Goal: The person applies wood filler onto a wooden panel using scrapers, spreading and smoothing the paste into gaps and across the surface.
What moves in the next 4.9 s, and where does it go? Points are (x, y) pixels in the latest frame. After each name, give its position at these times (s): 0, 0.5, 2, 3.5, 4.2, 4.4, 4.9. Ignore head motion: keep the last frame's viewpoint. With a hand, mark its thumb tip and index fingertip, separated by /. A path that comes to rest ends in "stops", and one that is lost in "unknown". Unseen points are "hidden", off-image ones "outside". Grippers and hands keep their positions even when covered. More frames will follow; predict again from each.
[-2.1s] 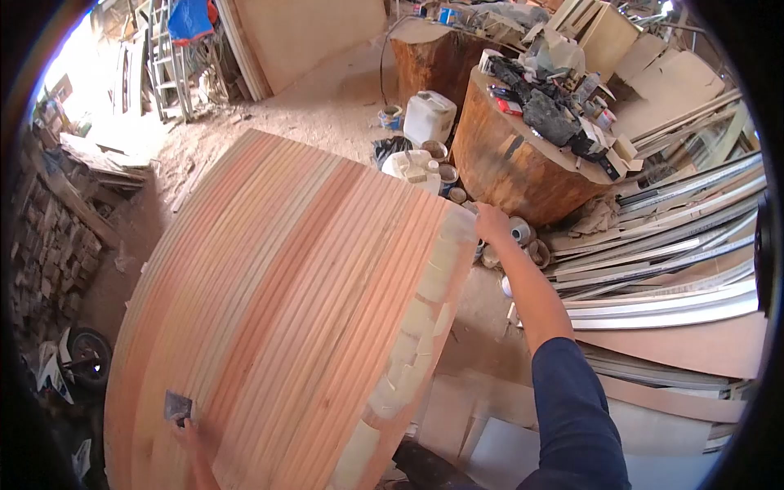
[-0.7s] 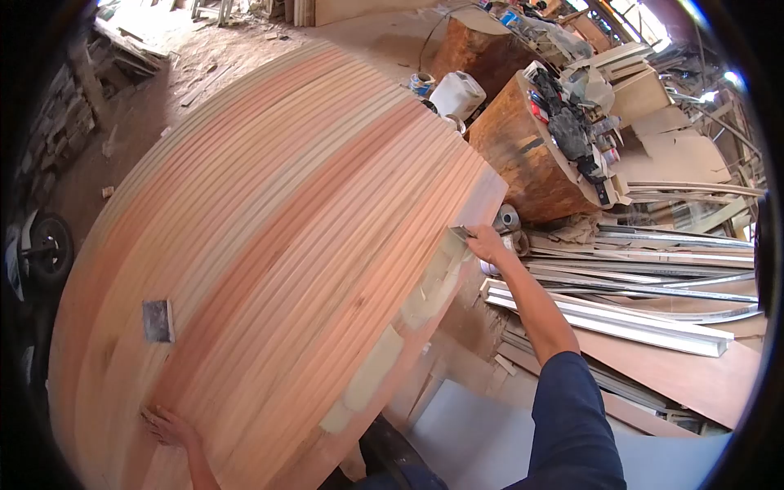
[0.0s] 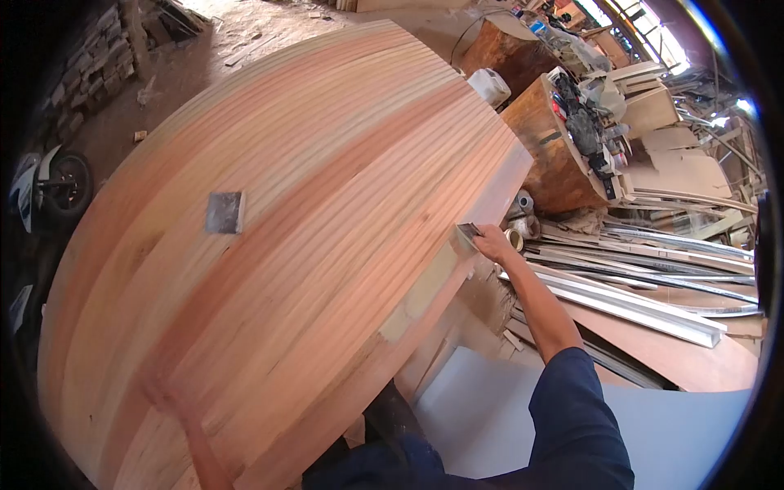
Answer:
wide metal scraper: (469, 233) (438, 274) (371, 362) (298, 447) (401, 319) (395, 310) (328, 391)
left hand: (158, 376)/(140, 372) (140, 446)/(126, 443) outside outside/(204, 489) outside/(207, 489) outside outside
right hand: (474, 237)/(469, 234) (445, 282)/(442, 276) (397, 366)/(366, 361) (319, 449)/(289, 448) (418, 325)/(411, 308) (405, 321)/(399, 304) (336, 408)/(331, 390)

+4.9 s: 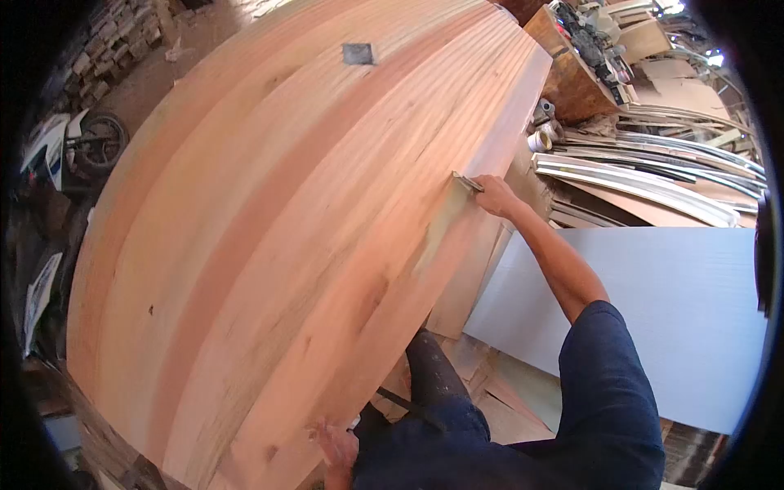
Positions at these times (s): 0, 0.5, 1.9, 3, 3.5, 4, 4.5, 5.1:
wide metal scraper: (468, 184) (426, 255) (361, 379) (316, 447) (425, 257) (318, 415) (275, 467) outside
left hand: (318, 429)/(332, 421) (234, 464)/(220, 457) (231, 475)/(229, 473) (227, 476)/(231, 463) (232, 476)/(236, 464) (225, 489)/(230, 471) outside/(209, 481) outside/(207, 476)
right hand: (479, 195)/(468, 185) (436, 268)/(426, 255) (384, 381)/(355, 381) (333, 449)/(310, 448) (430, 267)/(421, 248) (327, 426)/(315, 407) (287, 477)/(280, 467) outside

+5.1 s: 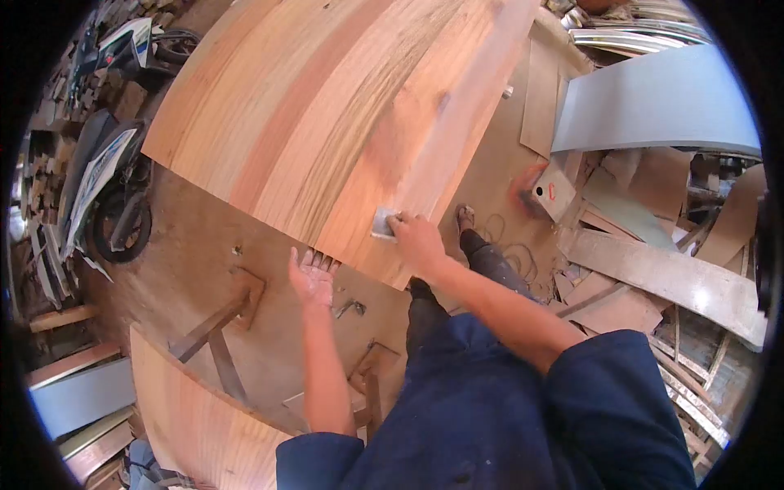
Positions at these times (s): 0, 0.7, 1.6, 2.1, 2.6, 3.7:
wide metal scraper: (385, 224) (412, 191) (469, 88) (379, 230) (432, 288) (429, 172)
left hand: (291, 246)/(314, 243) (372, 350)/(376, 340) (355, 314)/(358, 305) (327, 291)/(342, 278) (389, 382)/(392, 373) (312, 258)/(319, 251)
right hand: (403, 236)/(394, 222) (434, 193)/(403, 188) (475, 97)/(465, 84) (394, 240)/(387, 228) (450, 295)/(424, 285) (449, 182)/(433, 168)

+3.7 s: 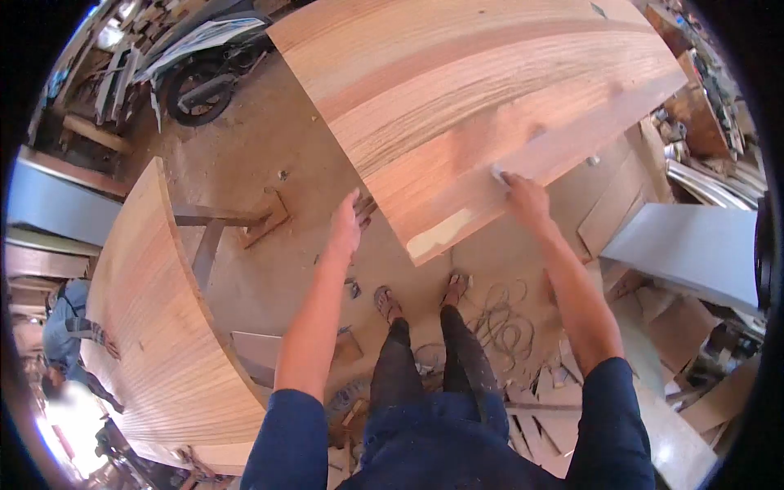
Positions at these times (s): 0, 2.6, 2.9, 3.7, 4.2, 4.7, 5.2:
wide metal scraper: (500, 178) (364, 331) (539, 280) (599, 153) (606, 134) (595, 182) (660, 185)
right hand: (513, 195)/(505, 177) (390, 330)/(387, 325) (544, 284)/(536, 276) (608, 168)/(598, 151) (612, 144)/(605, 129) (605, 188)/(593, 181) (667, 186)/(656, 182)

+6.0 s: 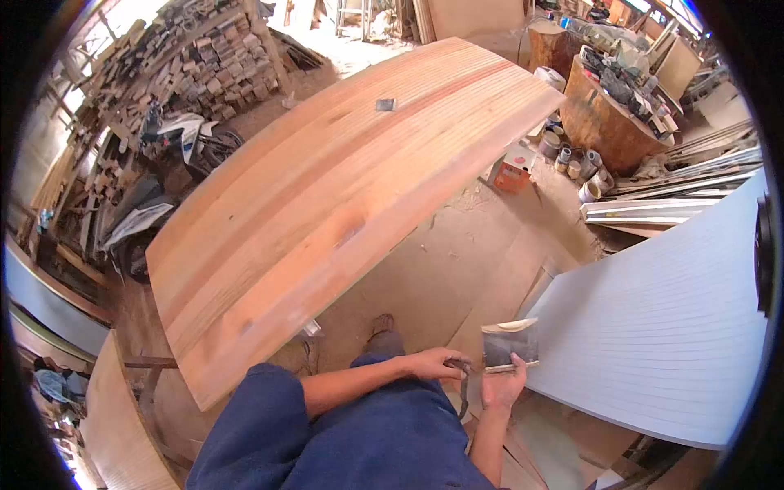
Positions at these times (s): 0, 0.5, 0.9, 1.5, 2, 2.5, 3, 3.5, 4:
wide metal scraper: (510, 345) (507, 310) (494, 218) (379, 187) (409, 176) (434, 144) (507, 129) (508, 124) (514, 126)
small metal scraper: (386, 105) (386, 105) (386, 105) (386, 105) (391, 107) (544, 112) (567, 96) (553, 83) (574, 104)
left hand: (465, 377)/(472, 362) (490, 331)/(493, 329) (483, 231)/(492, 235) (376, 193)/(376, 194) (400, 175)/(403, 179) (421, 129)/(423, 142) (497, 116)/(497, 130) (498, 111)/(495, 125) (504, 115)/(504, 128)
right hand: (515, 355)/(512, 340) (502, 322)/(503, 317) (494, 233)/(496, 229) (394, 117)/(392, 107) (393, 103)/(392, 102) (545, 118)/(547, 114) (569, 95)/(567, 92) (557, 85)/(551, 81) (580, 102)/(572, 100)

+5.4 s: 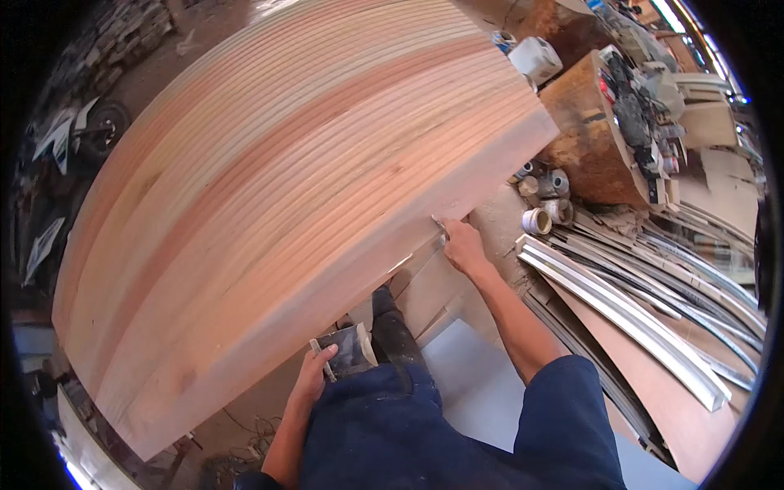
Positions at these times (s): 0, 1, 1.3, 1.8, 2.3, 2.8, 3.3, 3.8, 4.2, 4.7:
wide metal scraper: (345, 352) (291, 404) (293, 417) (268, 429) (206, 459) (224, 464) (243, 464) stops
small metal scraper: (440, 227) (295, 416) (302, 415) (298, 423) (230, 453) (234, 338) (222, 340) (220, 353) (221, 351) (225, 347)
left hand: (332, 346)/(341, 341) (281, 411)/(289, 397) (282, 424)/(286, 407) (257, 433)/(260, 425) (204, 466)/(201, 454) (220, 473)/(218, 463) (239, 473)/(237, 464) stops
right hand: (448, 233)/(439, 220) (326, 421)/(293, 427) (338, 425)/(305, 431) (306, 422)/(291, 421) (221, 447)/(223, 450) (243, 338)/(232, 330) (229, 337)/(219, 332) (230, 350)/(218, 347) (230, 347)/(219, 345) (234, 343)/(222, 340)

